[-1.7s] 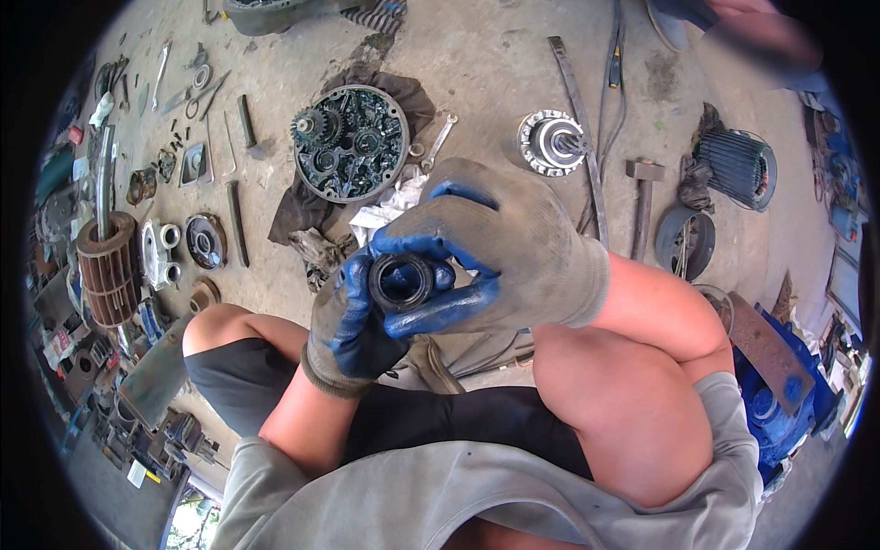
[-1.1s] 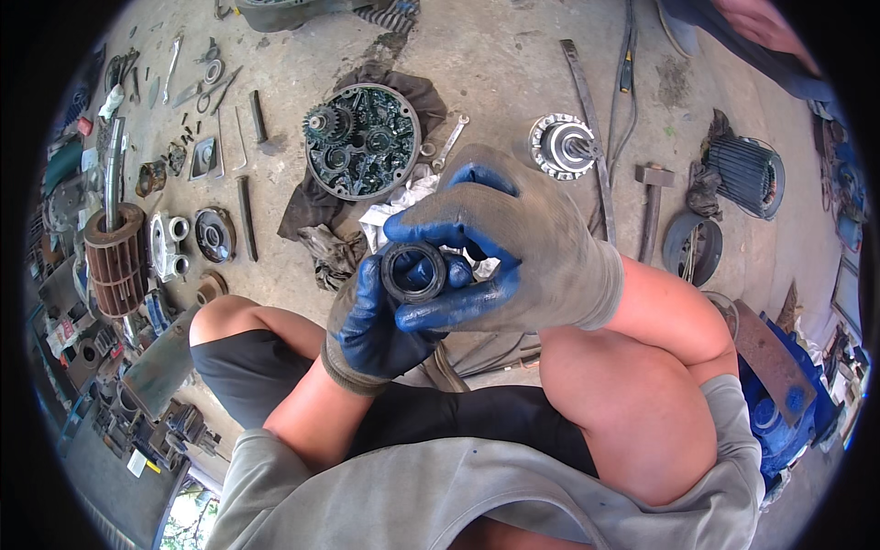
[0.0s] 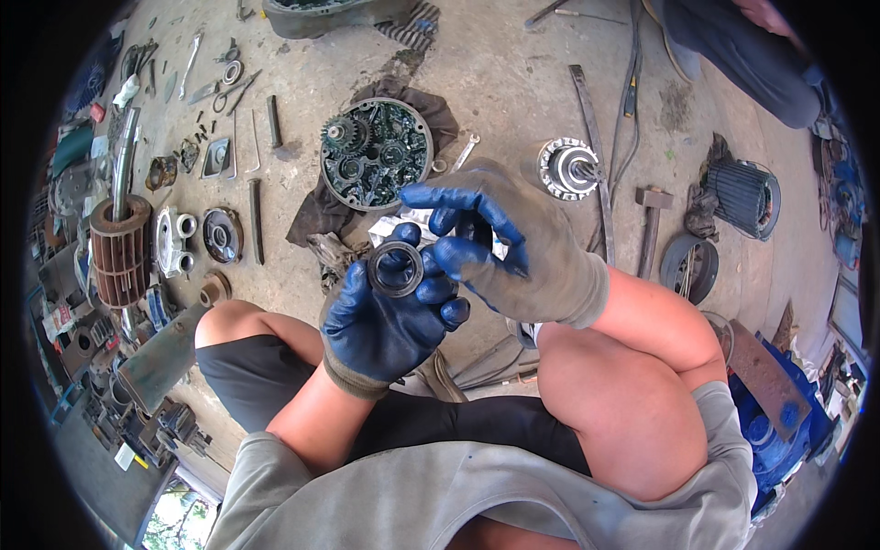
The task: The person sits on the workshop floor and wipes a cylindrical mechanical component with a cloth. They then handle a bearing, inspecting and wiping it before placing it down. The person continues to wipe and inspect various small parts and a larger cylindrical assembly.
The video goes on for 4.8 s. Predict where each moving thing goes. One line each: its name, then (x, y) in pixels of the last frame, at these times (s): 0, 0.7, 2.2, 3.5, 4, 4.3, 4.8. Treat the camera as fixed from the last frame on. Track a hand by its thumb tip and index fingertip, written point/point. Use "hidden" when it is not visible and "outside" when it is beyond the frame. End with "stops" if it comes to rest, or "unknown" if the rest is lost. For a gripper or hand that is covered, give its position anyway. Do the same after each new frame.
black ring-shaped seal: (396, 268) (478, 267) (369, 262) (435, 272) (452, 278) (451, 273) (449, 268)
white rag with dark stripes: (410, 228) (410, 228) (433, 242) (435, 237) (436, 240) (432, 238) (430, 235)
left hand: (335, 267)/(401, 222) (438, 277)/(470, 233) (327, 301)/(342, 224) (447, 279)/(446, 272) (432, 263)/(449, 265) (450, 272)/(458, 262) (438, 251)/(453, 256)
right hand: (440, 256)/(423, 186) (477, 145)/(464, 80) (464, 243)/(454, 208) (455, 258)/(451, 246) (463, 281)/(454, 262) (469, 286)/(455, 268) (467, 282)/(451, 258)

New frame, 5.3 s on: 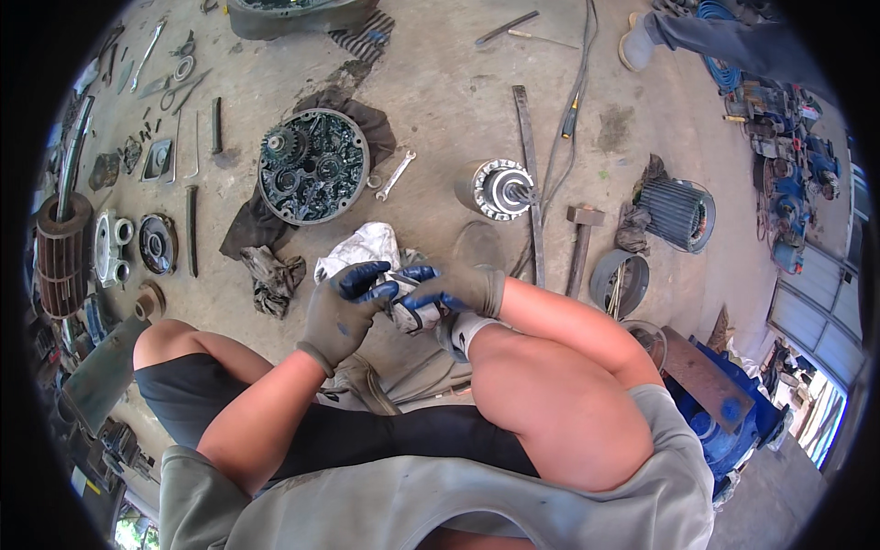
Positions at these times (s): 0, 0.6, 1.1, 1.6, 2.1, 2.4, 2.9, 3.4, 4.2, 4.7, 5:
black ring-shaped seal: (386, 286) (380, 288) (388, 296) (384, 287) (385, 289) (382, 284) (319, 291) (292, 329) (337, 285) (368, 250) hidden
white rag with dark stripes: (374, 264) (371, 262) (371, 262) (397, 293) (376, 266) (385, 274) (386, 262) (383, 258) (391, 257) (392, 263) (382, 268)
left hand: (389, 291)/(386, 272) (390, 291)/(385, 276) (390, 290)/(391, 285) (395, 294)/(382, 259) (391, 290)/(387, 271) (390, 290)/(384, 265) (286, 297)/(334, 264) (251, 395)/(315, 277) (336, 320)/(343, 257) (379, 253)/(381, 244) (392, 166)/(402, 161)
right hand: (404, 301)/(383, 294) (403, 304)/(381, 294) (412, 308)/(388, 293) (406, 302)/(390, 298) (410, 300)/(388, 288) (407, 292)/(385, 282) (412, 266)/(414, 251) (412, 271)/(419, 254) (415, 291)/(407, 251) (412, 289)/(408, 253) (416, 280)/(410, 242)

